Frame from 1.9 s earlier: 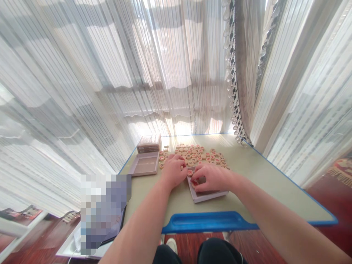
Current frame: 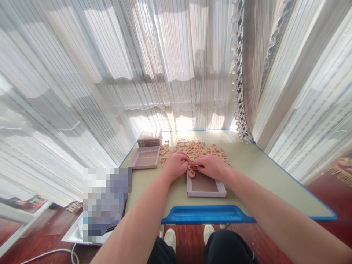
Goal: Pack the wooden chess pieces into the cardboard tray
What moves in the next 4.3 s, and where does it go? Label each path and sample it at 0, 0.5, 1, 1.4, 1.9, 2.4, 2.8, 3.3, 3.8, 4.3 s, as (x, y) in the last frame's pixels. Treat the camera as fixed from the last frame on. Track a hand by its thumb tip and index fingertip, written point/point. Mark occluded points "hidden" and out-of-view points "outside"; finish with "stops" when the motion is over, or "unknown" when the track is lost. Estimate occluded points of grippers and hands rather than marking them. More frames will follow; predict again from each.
left hand: (185, 162)/(191, 165) (185, 162)/(191, 165) (185, 162)/(192, 165) (185, 162)/(191, 165) (185, 162)/(191, 164) (185, 162)/(191, 165) (185, 161)/(191, 164) (173, 151)/(178, 153) (168, 144)/(174, 143) (173, 145)/(180, 149)
right hand: (195, 167)/(190, 168) (195, 167)/(189, 168) (194, 168)/(190, 169) (193, 168)/(189, 168) (195, 174)/(195, 171) (194, 175)/(193, 175) (203, 154)/(200, 156) (210, 150)/(209, 147) (215, 150)/(213, 149) (223, 147)/(219, 144)

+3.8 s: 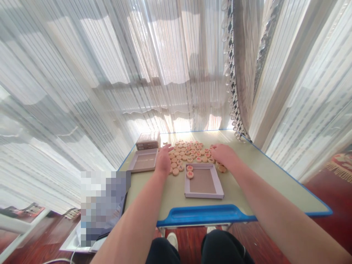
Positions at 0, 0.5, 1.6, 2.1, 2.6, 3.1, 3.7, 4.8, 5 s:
round wooden chess piece: hidden hidden hidden (206, 154) (197, 159) (187, 169) stops
left hand: (166, 146)/(172, 146) (170, 147)/(177, 151) (177, 159)/(182, 162) (178, 162)/(189, 160) (182, 165)/(186, 167) stops
right hand: (213, 151)/(211, 151) (220, 147)/(217, 145) (208, 157)/(205, 156) (206, 156)/(207, 156) (197, 162)/(198, 160) (189, 171)/(190, 169) (191, 171)/(188, 166) stops

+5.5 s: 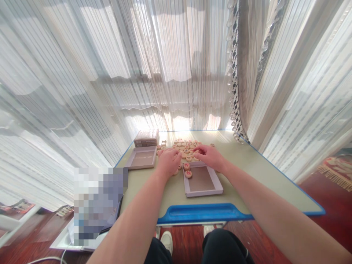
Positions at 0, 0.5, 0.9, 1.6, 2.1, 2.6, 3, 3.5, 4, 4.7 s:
round wooden chess piece: hidden hidden hidden hidden hidden hidden hidden hidden (202, 147) (198, 167)
left hand: (181, 153)/(181, 158) (174, 151)/(176, 150) (170, 148)/(174, 148) (167, 157)/(174, 152) (170, 155)/(175, 149) (174, 154)/(178, 158) (176, 157)/(178, 162) (174, 155)/(184, 146) (183, 163)/(182, 167) (183, 163)/(181, 167)
right hand: (195, 155)/(193, 153) (204, 147)/(205, 147) (205, 149)/(205, 148) (212, 137)/(209, 144) (219, 134)/(211, 142) (208, 155)/(207, 157) (206, 156)/(203, 155) (202, 156)/(200, 154) (202, 147)/(198, 146) (198, 169)/(196, 168)

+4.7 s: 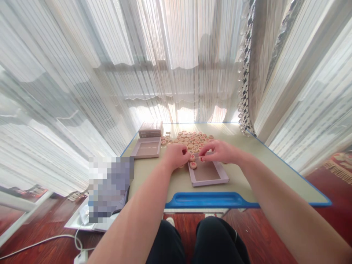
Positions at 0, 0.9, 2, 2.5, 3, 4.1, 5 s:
right hand: (202, 160)/(199, 159) (193, 156)/(191, 156) (196, 155)/(193, 156) (194, 157)/(191, 156) (193, 157)/(190, 156) (194, 158)/(192, 159) (197, 154)/(197, 158)

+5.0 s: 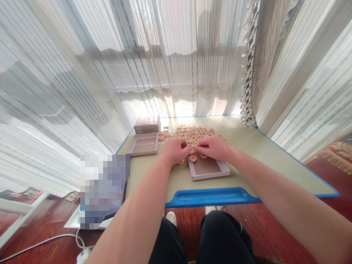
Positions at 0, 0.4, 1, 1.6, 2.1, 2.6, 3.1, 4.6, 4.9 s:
round wooden chess piece: (204, 155) (204, 154) (194, 155) (194, 156) (193, 157) (194, 152) stops
left hand: (188, 148)/(186, 152) (187, 147)/(185, 152) (186, 145)/(184, 153) (185, 146)/(183, 153) (185, 145)/(184, 153) (184, 145)/(184, 152) (184, 145)/(184, 152) (187, 132)/(185, 134) (188, 131)/(186, 135)
right hand: (198, 148)/(198, 152) (206, 156)/(203, 155) (196, 159)/(197, 155) (195, 160)/(194, 155) (195, 160)/(194, 156) (202, 158)/(198, 163) (203, 157)/(199, 161) (204, 133)/(201, 135) (205, 135)/(202, 136)

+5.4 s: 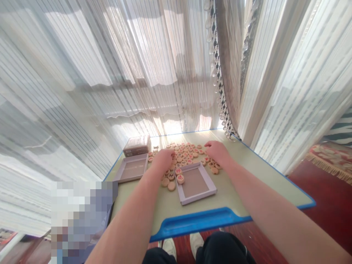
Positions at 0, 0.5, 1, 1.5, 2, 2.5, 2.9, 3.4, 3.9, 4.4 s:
round wooden chess piece: hidden hidden hidden hidden hidden (175, 152) (178, 149) (185, 153) (191, 171) (189, 182)
left hand: (171, 157)/(174, 158) (172, 157)/(176, 157) (183, 152)/(184, 150) (180, 152)/(180, 153) (179, 154)/(179, 154) (176, 153)/(176, 152) (181, 150)/(178, 147) (185, 155)/(184, 152) (172, 157)/(176, 155) (175, 163)/(176, 165)
right hand: (208, 149)/(204, 148) (201, 152)/(199, 152) (198, 153)/(196, 155) (194, 157)/(193, 156) (192, 167)/(188, 167) (191, 164)/(187, 165) (188, 162)/(186, 162) (188, 158)/(183, 152) (193, 172)/(194, 169) (193, 182)/(192, 180)

